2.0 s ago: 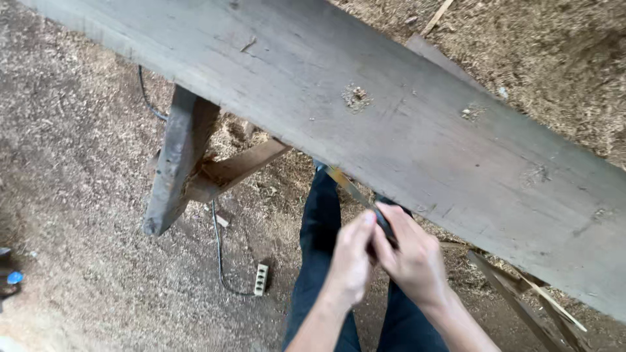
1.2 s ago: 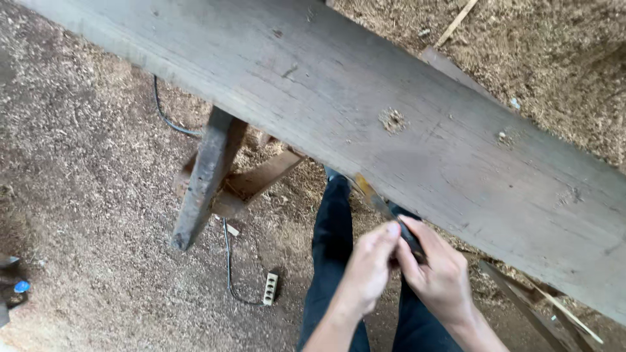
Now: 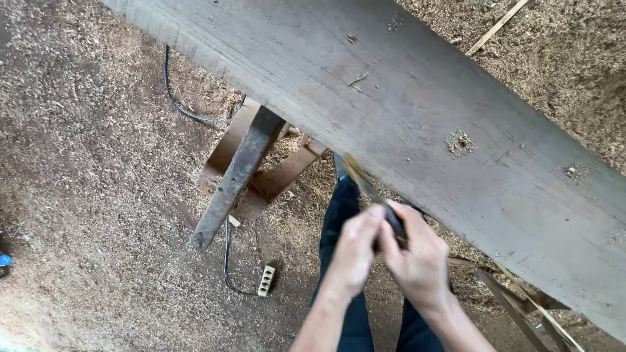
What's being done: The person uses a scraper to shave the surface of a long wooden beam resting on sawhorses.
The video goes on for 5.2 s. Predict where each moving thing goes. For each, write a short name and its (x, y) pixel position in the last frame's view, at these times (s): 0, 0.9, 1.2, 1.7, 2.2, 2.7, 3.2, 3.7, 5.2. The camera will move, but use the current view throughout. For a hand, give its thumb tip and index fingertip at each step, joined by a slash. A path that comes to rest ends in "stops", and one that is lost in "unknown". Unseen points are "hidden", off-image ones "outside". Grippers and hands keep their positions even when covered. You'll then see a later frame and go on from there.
rusty scraper with black handle: (376, 198) (361, 187) (363, 190) (352, 180) (359, 166) (365, 163) (360, 158) (355, 157) (367, 149)
long thin wood shaving: (307, 241) (307, 241) (307, 241) (307, 241) (307, 241) (336, 171) (293, 176) (288, 147) (320, 135)
left hand: (375, 205)/(395, 217) (381, 206)/(387, 224) (380, 210)/(391, 213) (370, 198)/(380, 208) (376, 185)/(386, 192) (359, 173)/(361, 166) (311, 135)/(322, 149) (327, 140)/(327, 142) (330, 135)/(332, 140)
right hand: (381, 218)/(392, 197) (375, 217)/(382, 195) (378, 218)/(380, 194) (363, 208)/(366, 183) (374, 190)/(376, 172) (369, 182)/(376, 165) (364, 182)/(374, 161) (363, 179)/(373, 158) (374, 170)/(385, 150)

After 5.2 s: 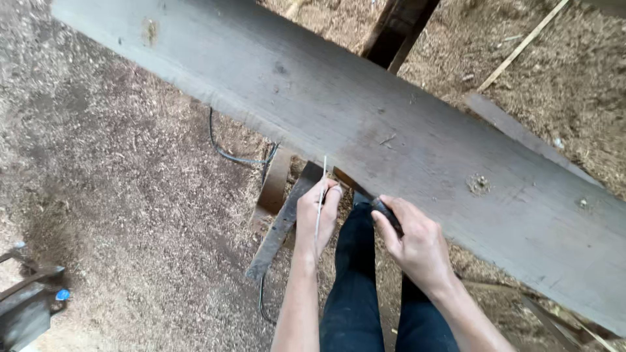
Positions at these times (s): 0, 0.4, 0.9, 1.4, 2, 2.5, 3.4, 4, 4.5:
rusty scraper with black handle: (369, 198) (367, 199) (364, 196) (385, 203) (377, 200) (369, 200) (348, 207) (347, 198) (394, 195)
long thin wood shaving: (320, 207) (319, 204) (312, 201) (315, 199) (316, 196) (318, 199) (293, 206) (299, 216) (317, 170)
left hand: (336, 187)/(338, 190) (335, 185)/(338, 188) (333, 183)/(334, 187) (335, 184)/(337, 187) (335, 181)/(335, 183) (334, 180)/(335, 181) (317, 180)/(322, 179) (320, 186)/(322, 181) (311, 169)/(314, 175)
right hand: (377, 216)/(385, 197) (371, 219)/(378, 200) (375, 216)/(381, 198) (393, 222)/(403, 193) (385, 222)/(394, 202) (376, 212)/(385, 197) (352, 230)/(354, 204) (366, 223)/(362, 195) (403, 219)/(411, 196)

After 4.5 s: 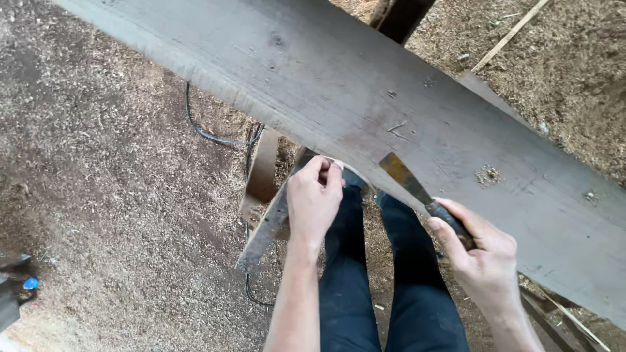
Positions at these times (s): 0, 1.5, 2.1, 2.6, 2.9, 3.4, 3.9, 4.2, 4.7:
rusty scraper with black handle: (424, 198) (399, 198) (391, 193) (387, 189) (396, 189) (393, 178) (395, 189) (414, 201) (416, 199)
long thin wood shaving: (344, 166) (356, 123) (420, 107) stops
left hand: (337, 164)/(338, 171) (354, 181)/(357, 175) (382, 222)/(383, 210) (385, 200)/(396, 208) (396, 204)/(407, 209) (389, 190)/(399, 200) (392, 197)/(404, 203) (408, 210)/(420, 216) (416, 210)/(427, 221)
right hand: (433, 224)/(443, 200) (406, 217)/(412, 193) (402, 214)/(412, 194) (396, 219)/(401, 194) (404, 220)/(412, 197) (399, 205)/(407, 182) (404, 216)/(410, 192) (420, 224)/(429, 201) (426, 227)/(437, 204)

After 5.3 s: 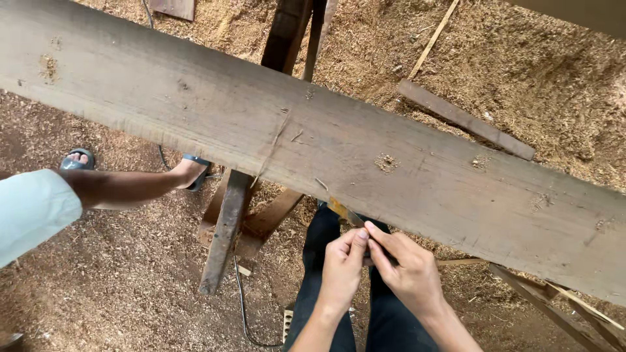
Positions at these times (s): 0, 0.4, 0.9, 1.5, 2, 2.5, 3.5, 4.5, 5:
rusty scraper with black handle: (357, 222) (374, 233) (361, 227) (338, 224) (342, 229) (354, 237) (360, 224) (363, 237) (370, 245)
long thin wood shaving: (273, 145) (273, 145) (273, 145) (273, 145) (273, 145) (273, 145) (331, 254) hidden hidden
left hand: (359, 231)/(375, 235) (378, 240)/(390, 243) (366, 235)/(380, 241) (342, 235)/(360, 239) (348, 240)/(362, 244) (361, 241)/(372, 244) (360, 272)/(359, 254) (369, 243)/(378, 248) (328, 225)/(323, 217)
right hand: (368, 246)/(367, 220) (382, 252)/(380, 228) (370, 250)/(369, 224) (356, 248)/(349, 225) (350, 254)/(348, 228) (361, 256)/(357, 232) (372, 245)/(369, 220) (377, 256)/(373, 234) (378, 259)/(375, 237)

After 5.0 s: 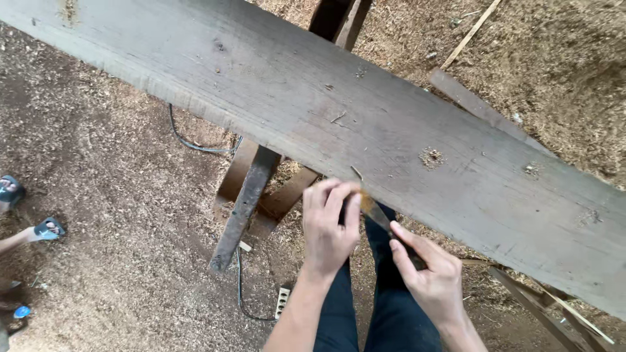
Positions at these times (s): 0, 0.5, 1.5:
rusty scraper with black handle: (389, 228) (385, 228) (348, 206)
left hand: (353, 197)/(352, 187) (338, 195)/(338, 186) (352, 216)/(366, 217)
right hand: (393, 243)/(397, 220) (396, 249)/(398, 226) (363, 230)/(361, 208)

